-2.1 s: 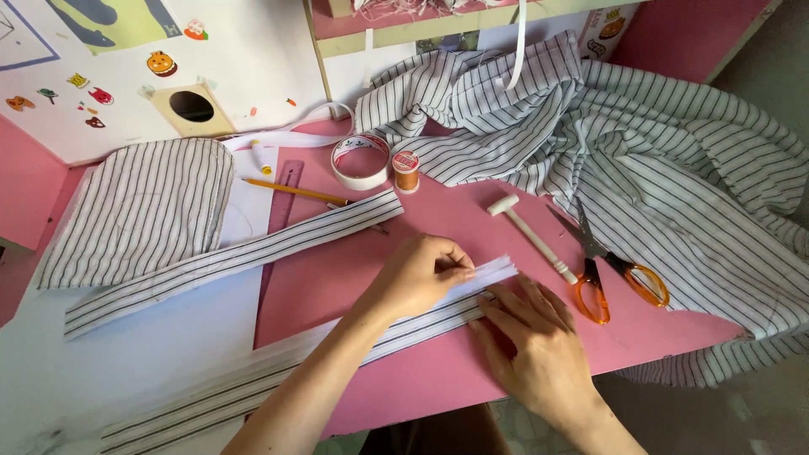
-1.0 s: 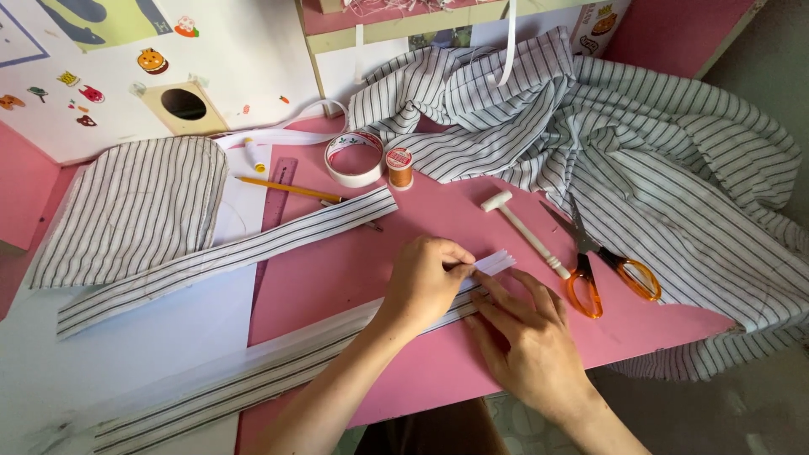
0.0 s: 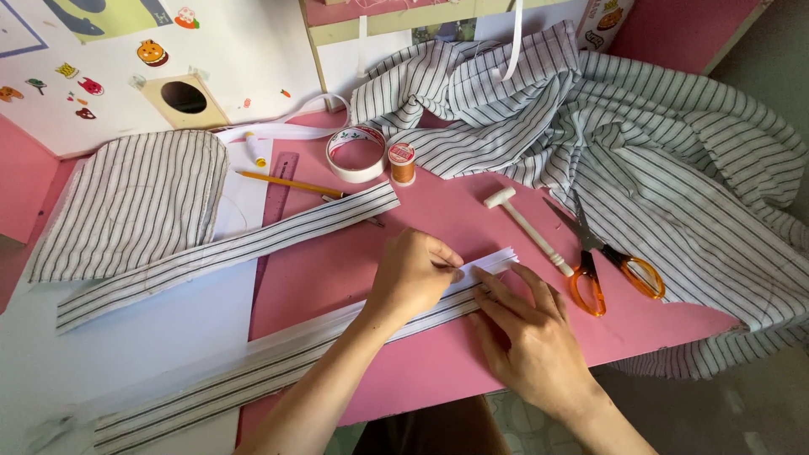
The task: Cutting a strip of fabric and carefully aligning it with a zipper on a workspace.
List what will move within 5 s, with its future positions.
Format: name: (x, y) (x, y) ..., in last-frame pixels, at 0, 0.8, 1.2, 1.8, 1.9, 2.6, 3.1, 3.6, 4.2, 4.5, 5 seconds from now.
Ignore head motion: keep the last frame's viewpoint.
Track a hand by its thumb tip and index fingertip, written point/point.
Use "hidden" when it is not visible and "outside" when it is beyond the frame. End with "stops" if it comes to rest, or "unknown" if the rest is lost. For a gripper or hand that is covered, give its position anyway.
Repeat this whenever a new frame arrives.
long white zipper: (307, 331) (307, 331) (308, 329) (306, 332) (306, 332) (308, 332) (313, 328) (311, 336) (295, 345) (291, 343) (285, 348)
left hand: (460, 275)/(463, 268) (471, 271)/(468, 285) (477, 266)/(464, 286) (482, 265)/(471, 272) (463, 273)/(465, 273) (447, 280)/(437, 290) (408, 306)/(398, 302) (386, 313)/(385, 309) (350, 328)/(324, 316) (332, 336)/(289, 315) (290, 358)/(254, 349)
right hand: (474, 319)/(475, 294) (478, 319)/(475, 297) (480, 317)/(476, 299) (481, 316)/(478, 295) (480, 316)/(478, 297) (468, 291)/(458, 272) (450, 307)/(453, 283) (391, 345)/(398, 291) (370, 361)/(370, 312) (366, 365)/(358, 315) (363, 366)/(351, 318)

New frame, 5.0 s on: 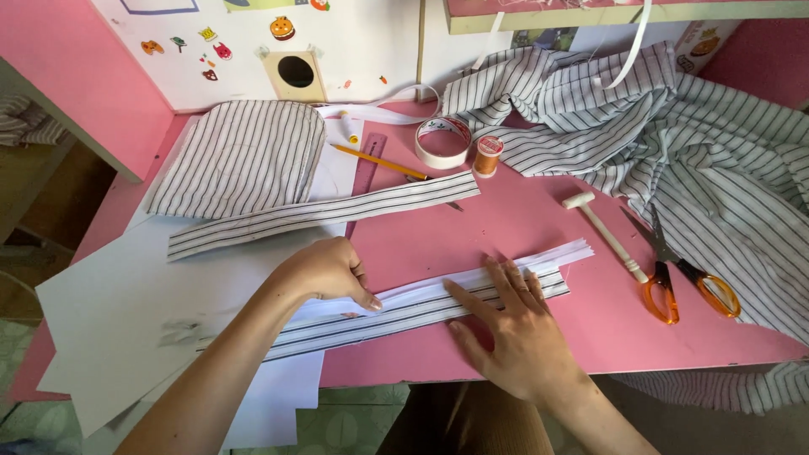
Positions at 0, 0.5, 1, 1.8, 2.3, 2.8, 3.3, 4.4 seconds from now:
long white zipper: (382, 301) (374, 304) (367, 303) (368, 292) (366, 298) stops
left hand: (380, 312)/(352, 298) (354, 322)/(346, 302) (355, 314)/(327, 285) (340, 303)/(316, 277) (341, 312)/(316, 284) (341, 321)/(322, 294) (336, 315)/(310, 287) (333, 325)/(314, 294)
right hand: (454, 327)/(447, 282) (450, 331)/(448, 285) (377, 363)/(373, 321) (380, 366)/(369, 317) (374, 366)/(396, 287) (364, 363)/(372, 297) (360, 363)/(366, 299) (345, 373)/(340, 305)

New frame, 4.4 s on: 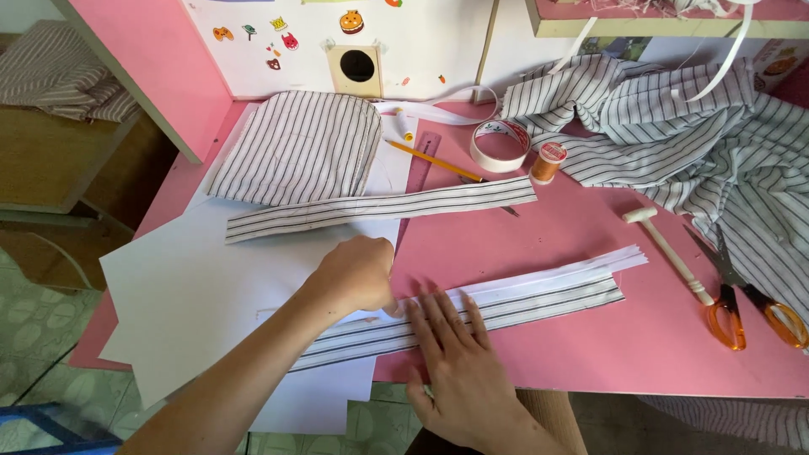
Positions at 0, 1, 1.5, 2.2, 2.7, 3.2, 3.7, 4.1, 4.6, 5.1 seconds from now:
long white zipper: (425, 301) (428, 304) (437, 302) (441, 303) (444, 306) (443, 308) (446, 307) (447, 308) (444, 303) (451, 276)
striped fabric strip: (432, 325) (432, 325) (432, 325) (432, 325) (432, 325) (432, 325) (432, 325) (432, 325) (439, 333) (461, 276)
left hand: (392, 321)/(375, 289) (310, 337)/(302, 309) (305, 330)/(297, 308) (248, 334)/(222, 329) (239, 320)/(240, 324) (230, 316)/(229, 324) (237, 329)/(235, 332) (242, 327)/(234, 334) (313, 363)/(308, 294) (339, 272)/(351, 277)
right hand: (409, 370)/(408, 302) (383, 366)/(372, 321) (314, 363)/(306, 324) (317, 362)/(299, 330) (287, 410)/(272, 347) (285, 428)/(273, 351) (294, 441)/(267, 348) (298, 442)/(269, 349) (421, 338)/(412, 277) (579, 279)/(581, 271)

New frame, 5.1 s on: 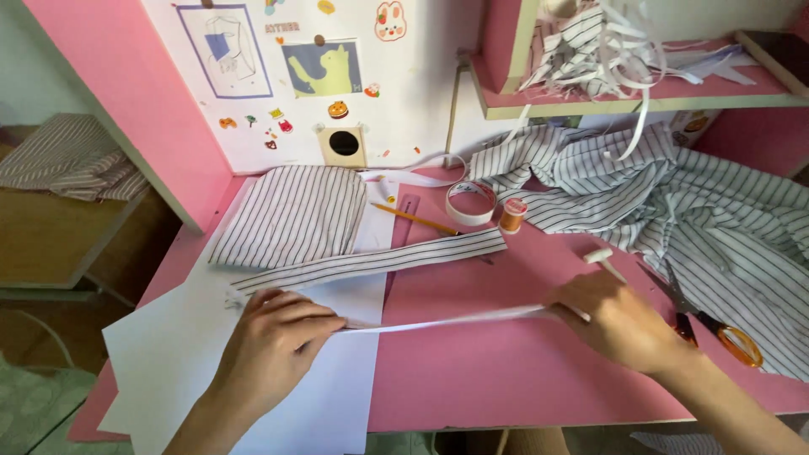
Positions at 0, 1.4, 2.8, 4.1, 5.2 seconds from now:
long white zipper: (436, 322) (434, 385) stops
striped fabric strip: (442, 320) (435, 344) (472, 347) (471, 342) (461, 336)
left hand: (331, 321)/(342, 324) (551, 315)/(543, 292) (612, 306)/(620, 308) (588, 315)/(576, 313) (558, 311)/(552, 319)
right hand: (543, 314)/(545, 307) (592, 369)/(608, 324) (608, 359)/(618, 324) (605, 369)/(598, 333) (580, 379)/(565, 345)

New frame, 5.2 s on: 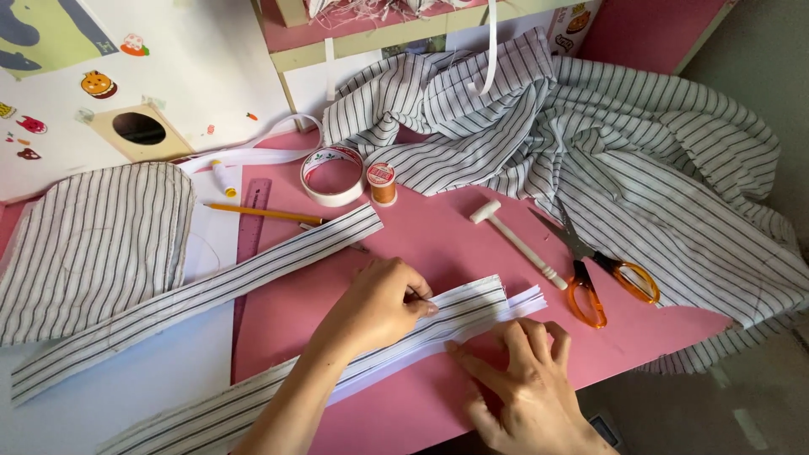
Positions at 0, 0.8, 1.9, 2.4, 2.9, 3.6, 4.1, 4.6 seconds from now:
long white zipper: (334, 396) (334, 396) (325, 404) (329, 400) (333, 414) (352, 367) (336, 396) (344, 400)
striped fabric strip: (331, 364) (343, 366) (340, 367) (344, 362) (349, 379) hidden hidden hidden
left hand: (436, 308)/(431, 319) (490, 292)/(496, 295) (414, 319)/(411, 321) (443, 316)/(461, 315) (388, 341)/(386, 344) unknown
right hand: (469, 386)/(450, 346) (494, 367)/(518, 309) (501, 364)/(494, 309) (504, 364)/(489, 318) (503, 367)/(483, 325) (498, 387)/(477, 336) (496, 392)/(473, 342) (434, 386)/(420, 371)

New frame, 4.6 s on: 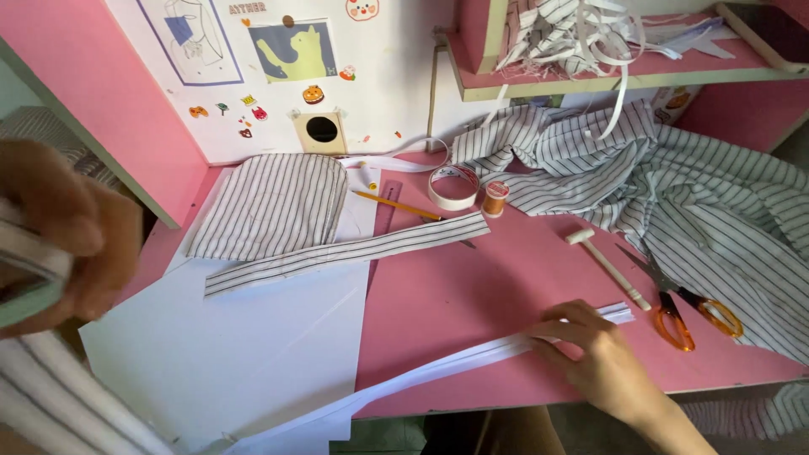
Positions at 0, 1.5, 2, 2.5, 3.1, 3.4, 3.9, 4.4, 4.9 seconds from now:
long white zipper: (423, 374) (501, 403) (492, 418) outside (393, 285) (382, 289) (435, 331) (473, 332) (473, 332)
striped fabric strip: (57, 398) (473, 406) (491, 428) (627, 405) (632, 394) (654, 387) (661, 397) (589, 391) (522, 282)
left hand: (31, 246)/(98, 242) (442, 413)/(441, 375) (441, 441)/(450, 424) outside/(297, 411) (384, 298)/(349, 306) (273, 289)/(271, 315) (295, 344)/(265, 360) outside/(503, 360) (333, 364)/(336, 369)
right hand: (535, 345)/(525, 331) (488, 302)/(481, 304) (497, 311)/(492, 308) (619, 283)/(606, 287) (626, 319)/(617, 317) (628, 291)/(619, 297) (665, 289)/(654, 303) (676, 307)/(669, 271) (684, 223)/(688, 216)

